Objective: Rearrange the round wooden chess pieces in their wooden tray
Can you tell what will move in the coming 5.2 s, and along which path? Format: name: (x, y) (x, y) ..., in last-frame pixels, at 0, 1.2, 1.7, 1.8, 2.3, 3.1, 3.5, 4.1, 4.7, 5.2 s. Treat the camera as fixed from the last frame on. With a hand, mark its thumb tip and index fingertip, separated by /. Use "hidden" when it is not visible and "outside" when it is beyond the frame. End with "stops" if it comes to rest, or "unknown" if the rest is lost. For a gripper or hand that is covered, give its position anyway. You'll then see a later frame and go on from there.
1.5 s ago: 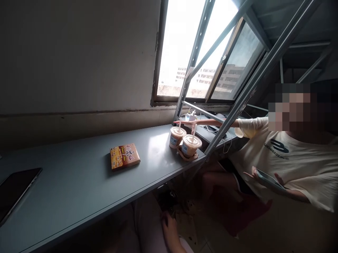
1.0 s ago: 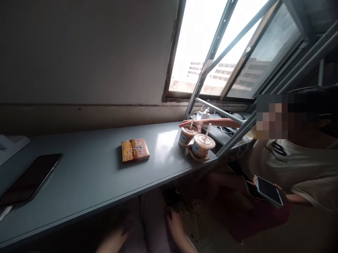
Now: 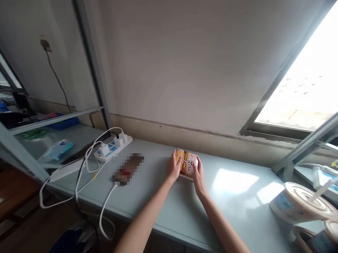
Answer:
printed chess box lid: (187, 163) (159, 145) stops
wooden chess tray: (186, 174) (177, 173) (176, 171) (176, 171) (175, 170) (172, 170) stops
round wooden chess piece: hidden hidden hidden hidden (183, 173) (183, 173) (183, 173) (181, 173) (192, 174) hidden
left hand: (181, 156)/(175, 149) (168, 158)/(168, 161) (168, 157)/(169, 159) (169, 157)/(169, 159) (169, 155)/(171, 158) (164, 160)/(165, 162) stops
right hand: (195, 163)/(197, 157) (185, 162)/(182, 159) (185, 163)/(185, 162) (185, 162)/(185, 162) (192, 158)/(192, 159) (183, 168)/(182, 165) (191, 165)/(190, 166) (182, 170)/(181, 170) (192, 173)/(191, 172) (181, 175)/(180, 171)

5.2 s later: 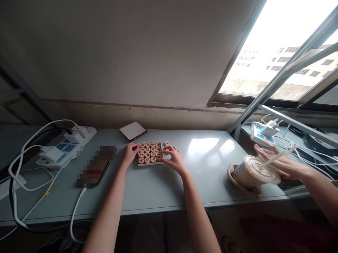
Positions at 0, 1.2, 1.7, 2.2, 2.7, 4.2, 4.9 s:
wooden chess tray: (150, 154) (148, 153) (143, 153) stops
round wooden chess piece: (160, 159) hidden (169, 154) stops
round wooden chess piece: hidden hidden (150, 144) (165, 141) hidden hidden hidden
left hand: (139, 146)/(141, 146) (137, 145)/(139, 145) (134, 144)/(134, 144) stops
right hand: (159, 157)/(159, 153) (157, 147)/(153, 140) (151, 144)/(146, 142) (165, 142)/(164, 140) (152, 150)/(142, 146) (150, 153)/(148, 149) (153, 157)/(149, 152)

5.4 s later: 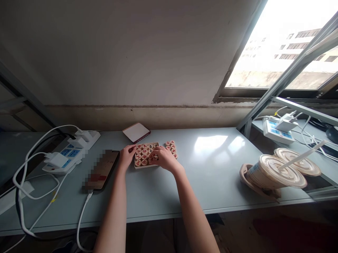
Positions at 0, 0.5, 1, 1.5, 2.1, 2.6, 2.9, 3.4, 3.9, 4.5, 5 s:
round wooden chess piece: (151, 160) (169, 155) stops
round wooden chess piece: hidden hidden (144, 147) (157, 142) (160, 142) stops
round wooden chess piece: hidden hidden hidden hidden hidden (142, 151) (154, 146) (161, 146) stops
round wooden chess piece: hidden hidden hidden hidden hidden hidden hidden hidden hidden (138, 157) (152, 148)
right hand: (151, 161)/(150, 158) (170, 159)/(166, 156) (146, 148)/(141, 146) (157, 141)/(156, 140) (160, 143)/(156, 141) (144, 153)/(140, 150) (154, 146)/(154, 143) (163, 147)/(162, 145) (147, 152)/(143, 148) (146, 158)/(135, 157) (150, 151)/(150, 148)

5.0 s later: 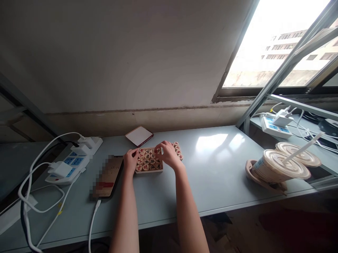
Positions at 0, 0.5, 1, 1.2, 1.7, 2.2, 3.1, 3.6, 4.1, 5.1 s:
wooden chess tray: (148, 161) (149, 160) (148, 160) (149, 160) (149, 161) (149, 160) (149, 160) (148, 160) (146, 159) (158, 162)
round wooden chess piece: (158, 151) (168, 150) stops
round wooden chess piece: hidden (145, 167) (145, 166) (154, 156) (168, 155) (168, 156) (168, 157) hidden hidden hidden
round wooden chess piece: hidden hidden hidden hidden hidden hidden (141, 149) (160, 143) hidden hidden
left hand: (138, 150)/(140, 149) (138, 150)/(140, 149) (138, 150)/(140, 149) (138, 150)/(140, 149) (138, 151)/(140, 148) (138, 151)/(141, 149) (139, 150)/(140, 149) (136, 150)/(138, 149) (134, 150)/(137, 149) (149, 151)/(149, 151)
right hand: (156, 154)/(156, 151) (169, 152)/(168, 149) (150, 169)/(144, 166) (151, 163)/(150, 158) (168, 159)/(166, 155) (165, 151)/(158, 143) (144, 151)/(142, 148) (159, 142)/(159, 141) (161, 147)/(158, 140) (261, 161)/(274, 153)

